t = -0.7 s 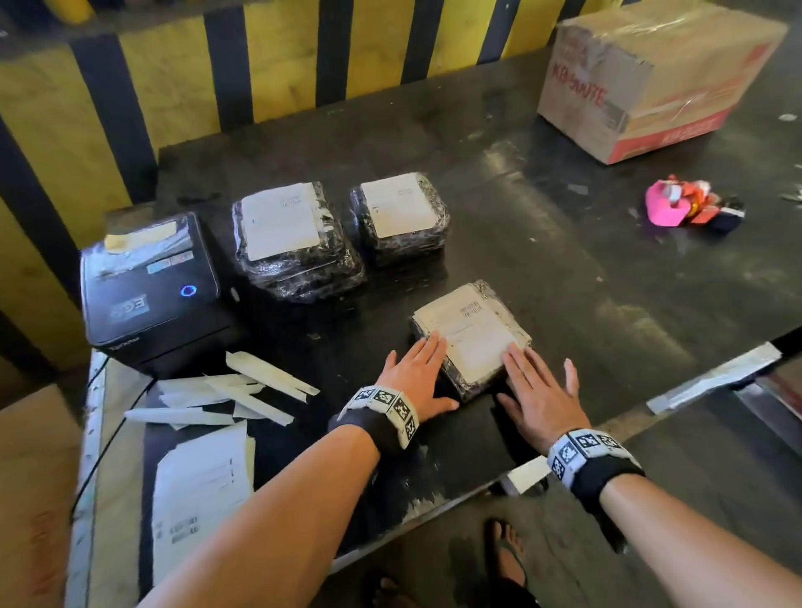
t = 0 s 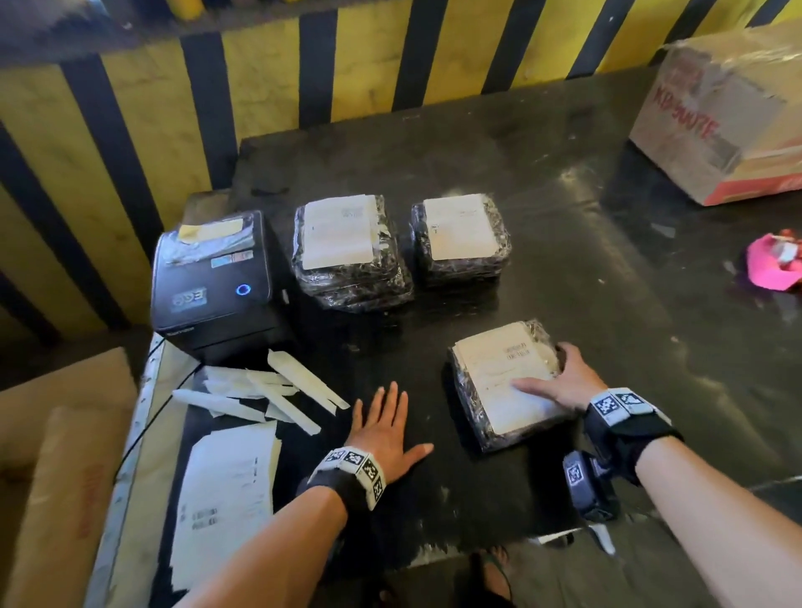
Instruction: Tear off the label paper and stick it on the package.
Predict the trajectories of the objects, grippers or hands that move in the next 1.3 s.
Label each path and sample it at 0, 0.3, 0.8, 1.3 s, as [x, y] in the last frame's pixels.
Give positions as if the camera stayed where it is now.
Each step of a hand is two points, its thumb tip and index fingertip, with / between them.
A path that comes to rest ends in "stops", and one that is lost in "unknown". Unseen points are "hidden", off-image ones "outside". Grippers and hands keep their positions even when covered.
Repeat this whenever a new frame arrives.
black plastic-wrapped package with white label: [510, 382] [505, 375] [499, 300] [459, 216]
left hand: [428, 443]/[402, 392] [432, 434]/[407, 386] [440, 397]/[409, 356] [441, 397]/[408, 357]
right hand: [514, 385]/[556, 345] [510, 367]/[538, 319] [514, 279]/[525, 250] [472, 194]/[501, 183]

